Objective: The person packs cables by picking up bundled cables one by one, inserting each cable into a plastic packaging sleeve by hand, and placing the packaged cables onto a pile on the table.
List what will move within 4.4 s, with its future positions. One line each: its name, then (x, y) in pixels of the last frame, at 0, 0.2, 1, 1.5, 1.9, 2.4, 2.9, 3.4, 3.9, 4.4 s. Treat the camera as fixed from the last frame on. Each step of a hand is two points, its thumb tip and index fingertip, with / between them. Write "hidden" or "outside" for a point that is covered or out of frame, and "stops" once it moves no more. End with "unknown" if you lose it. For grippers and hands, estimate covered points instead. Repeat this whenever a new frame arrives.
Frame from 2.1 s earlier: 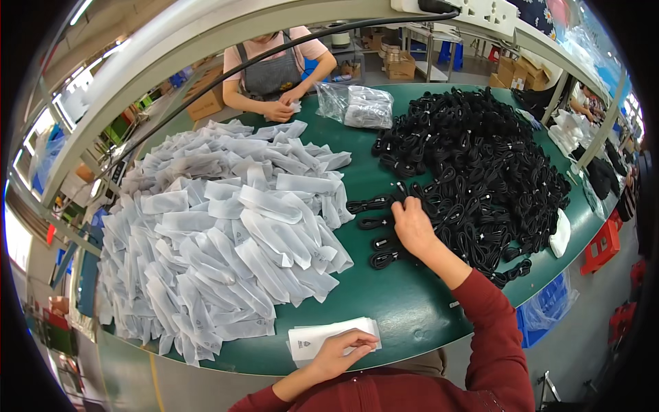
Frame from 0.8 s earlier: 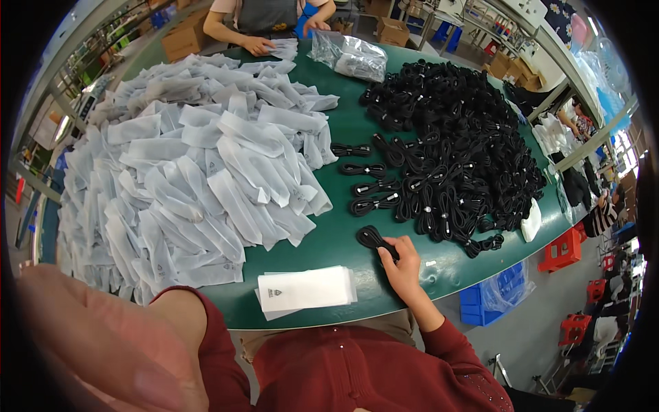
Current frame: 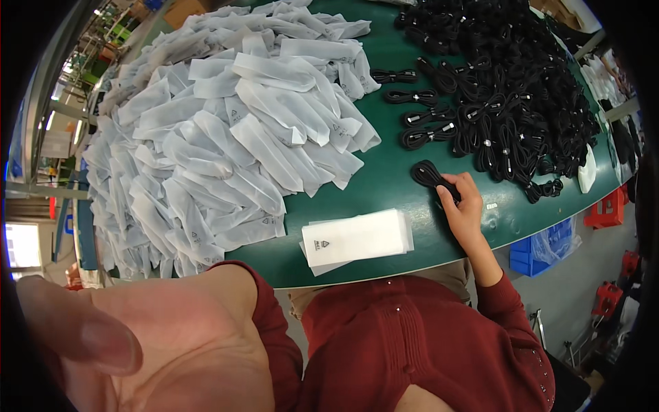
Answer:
black coiled cable: (435, 181) (436, 181) (425, 203) (415, 240) (410, 236) hidden hidden hidden hidden hidden
black coiled cable: (427, 136) (427, 136) (427, 136) (427, 136) (427, 136) (424, 137) (421, 187) (418, 243) (412, 214) hidden
translucent plastic sleeve: hidden hidden (334, 238) (349, 235) (349, 226) (269, 101) hidden hidden hidden hidden
translucent plastic sleeve: hidden hidden hidden hidden hidden (353, 252) (353, 252) (359, 237) (393, 237) (322, 126)
left hand: outside/(103, 406) outside (388, 236)/(387, 227) (378, 229)/(377, 228) (394, 239)/(392, 236) (226, 113)/(219, 94) (386, 236)/(383, 229) (385, 238)/(385, 235) (374, 206)/(369, 202) (277, 121)/(285, 109)
right hand: (440, 187)/(442, 177) (442, 187)/(444, 178) (428, 212)/(431, 196) (420, 243)/(419, 227) (414, 225)/(418, 225) (433, 144)/(430, 123) (426, 197)/(424, 169) (420, 247)/(412, 229) (403, 225)/(413, 191) (402, 155)/(398, 128)

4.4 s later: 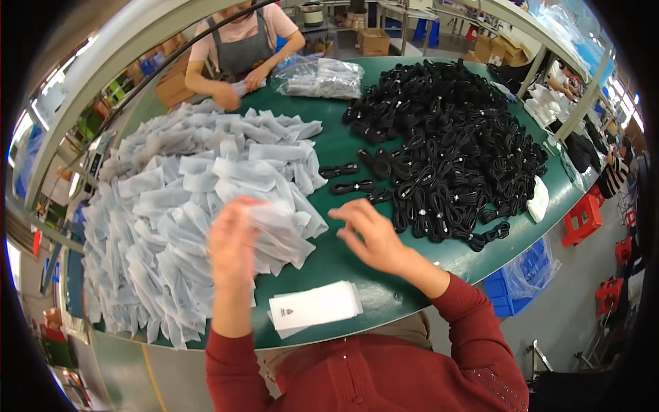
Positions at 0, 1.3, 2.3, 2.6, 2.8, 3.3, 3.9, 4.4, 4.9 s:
black coiled cable: (383, 196) (331, 252) (351, 247) (359, 275) (362, 286) (371, 306) hidden hidden hidden
black coiled cable: (352, 187) (352, 187) (352, 187) (352, 187) (352, 187) (352, 187) (352, 187) (351, 213) (366, 296)
translucent plastic sleeve: (314, 306) (314, 306) (314, 306) (314, 306) (310, 306) (312, 299) (298, 240) (281, 179) (281, 179)
left hand: (244, 213)/(250, 205) (330, 318)/(325, 304) (329, 304)/(326, 296) (342, 308)/(339, 298) (340, 304)/(336, 301) (341, 305)/(339, 301) (266, 228)/(270, 221) (347, 306)/(344, 295) (337, 298)/(334, 297)
right hand: (342, 234)/(335, 213) (346, 262)/(331, 243) (363, 259)/(352, 240) (372, 286)/(361, 263) (374, 297)/(363, 275) (372, 313)/(365, 301) (361, 228)/(357, 217) (358, 221)/(358, 209) (380, 302)/(367, 284)

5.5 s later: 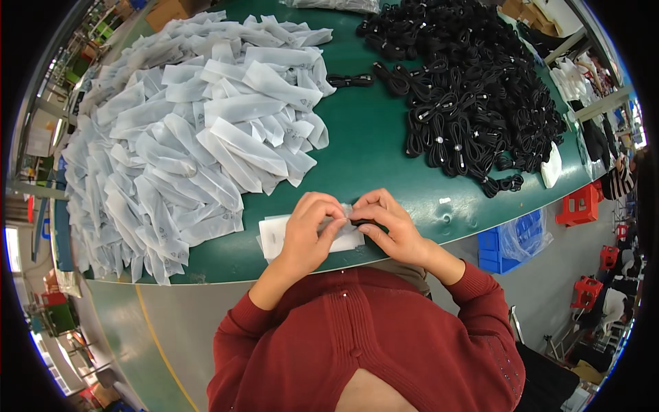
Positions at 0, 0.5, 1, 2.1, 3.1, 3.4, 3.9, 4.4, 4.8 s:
black coiled cable: (350, 80) (348, 79) (377, 187) (369, 227) hidden hidden hidden hidden hidden
black coiled cable: (414, 135) (414, 135) (414, 135) (414, 135) (388, 180) (369, 224) (370, 236) hidden hidden
black coiled cable: hidden hidden hidden hidden hidden hidden hidden (424, 146) (402, 160)
translucent plastic sleeve: (324, 221) (284, 75) (284, 75) (284, 75) hidden hidden hidden hidden hidden
translucent plastic sleeve: hidden (309, 236) (309, 236) (307, 215) (289, 127) (289, 127) (289, 127) hidden hidden
translucent plastic sleeve: hidden hidden hidden hidden (304, 233) (307, 233) (311, 228) (280, 124) (268, 127)
left hand: (339, 220)/(337, 217) (309, 182)/(304, 167) (346, 236)/(342, 225) (344, 228)/(343, 224) (344, 236)/(342, 229) (336, 227)/(333, 225) (352, 242)/(352, 238) (241, 109)/(245, 96) (343, 243)/(341, 228)
right hand: (362, 227)/(353, 216) (353, 95)/(352, 77) (387, 194)/(379, 177) (368, 230)/(364, 212) (403, 190)/(397, 174) (388, 232)/(376, 211) (369, 220)/(375, 224) (417, 146)/(430, 136) (408, 176)/(416, 157)

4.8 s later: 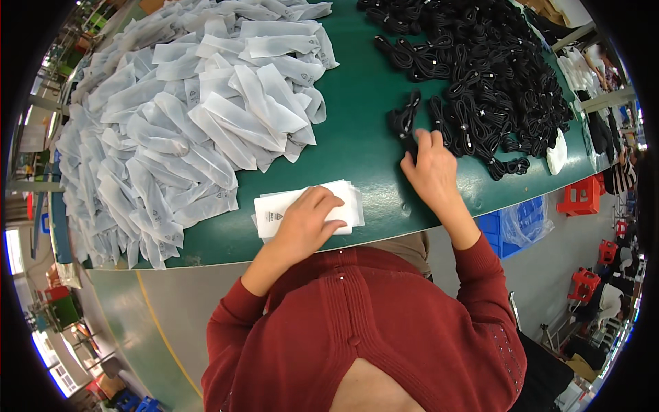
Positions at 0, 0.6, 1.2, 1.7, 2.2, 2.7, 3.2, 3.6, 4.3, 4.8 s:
black coiled cable: (405, 136) (379, 195) (371, 215) (337, 182) hidden hidden hidden hidden hidden hidden
black coiled cable: (411, 109) (409, 121) (409, 121) (409, 121) (398, 139) (371, 214) (372, 225) (356, 232) (325, 197) hidden
black coiled cable: (438, 118) (438, 118) (438, 118) (438, 118) (438, 118) (438, 118) (438, 118) (438, 118) (438, 118) (415, 137)
translucent plastic sleeve: (302, 211) (304, 211) (307, 200) (322, 191) (256, 161) stops
translucent plastic sleeve: hidden hidden hidden hidden (301, 212) (304, 212) (306, 213) (319, 223) (322, 194) (244, 103)
left hand: (342, 222)/(340, 206) (333, 206)/(328, 203) (341, 210)/(339, 207) (319, 179)/(315, 178) (338, 216)/(338, 202) (335, 214)/(331, 211) (337, 220)/(335, 217) (335, 218)/(332, 215) (305, 172)/(308, 170) (335, 219)/(337, 203)
right hand: (411, 153)/(419, 133) (404, 201)/(397, 198) (371, 222)/(367, 209) (351, 205)/(359, 171) (409, 155)/(409, 127) (387, 223)/(375, 205) (376, 218)/(364, 217) (369, 234)/(360, 219) (368, 202)/(369, 172) (424, 153)/(425, 132)

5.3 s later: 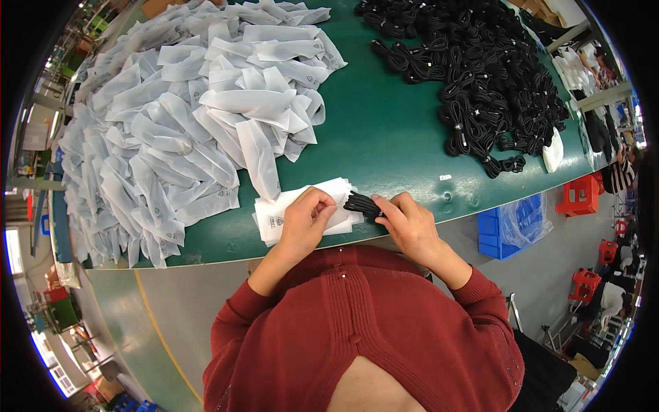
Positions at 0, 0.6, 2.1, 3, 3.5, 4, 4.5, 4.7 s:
black coiled cable: (457, 130) (457, 130) (394, 162) (369, 209) hidden hidden hidden hidden
black coiled cable: (389, 57) (389, 57) (389, 57) (389, 57) (389, 57) (390, 73) (383, 206) (379, 212)
translucent plastic sleeve: (304, 210) (307, 207) (313, 85) (313, 85) (313, 85) hidden hidden hidden
translucent plastic sleeve: hidden hidden (304, 212) (307, 212) (297, 145) (341, 117) stops
left hand: (332, 209)/(328, 207) (339, 212)/(338, 210) (340, 211)/(336, 207) (344, 208)/(341, 204) (262, 116)/(270, 117) (343, 224)/(342, 208) (333, 212)/(330, 210) (335, 208)/(331, 204)
right hand: (378, 219)/(375, 198) (372, 210)/(368, 200) (409, 169)/(408, 162) (374, 216)/(375, 204) (375, 136)/(378, 115) (393, 81)/(402, 76) (399, 214)/(403, 207) (392, 218)/(397, 211)

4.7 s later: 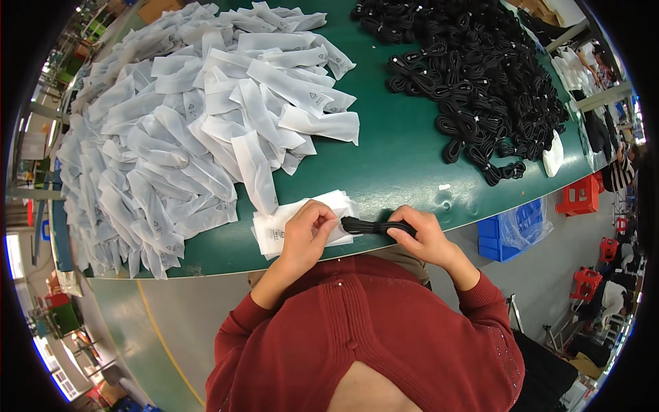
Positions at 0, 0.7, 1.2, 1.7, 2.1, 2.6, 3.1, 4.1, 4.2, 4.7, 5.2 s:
black coiled cable: (414, 74) (414, 74) (417, 76) (381, 201) (376, 225) (366, 234) hidden hidden hidden hidden hidden
translucent plastic sleeve: (303, 224) (333, 210) hidden hidden hidden hidden hidden hidden hidden hidden hidden
translucent plastic sleeve: hidden hidden (303, 226) (303, 226) (302, 227) (306, 227) (271, 150) (243, 97) (243, 97) (243, 97) hidden
translucent plastic sleeve: hidden hidden hidden hidden hidden hidden (305, 228) (300, 227) (300, 227) (315, 224) (245, 110)
left hand: (332, 222)/(329, 219) (320, 196)/(320, 196) (331, 224)/(328, 211) (337, 227)/(334, 222) (331, 221)/(327, 221) (339, 227)/(337, 223) (226, 139)/(228, 129) (336, 222)/(332, 219) (335, 220)/(330, 218) (342, 221)/(338, 216) (211, 133)/(208, 122)
right hand: (390, 232)/(395, 225) (354, 216)/(358, 198) (419, 88)/(427, 83) (402, 206)/(396, 197) (397, 219)/(388, 224) (372, 243)/(360, 227) (430, 140)/(433, 125) (382, 228)/(383, 212) (380, 231)/(380, 214) (365, 229)/(356, 214) (440, 155)/(452, 148)

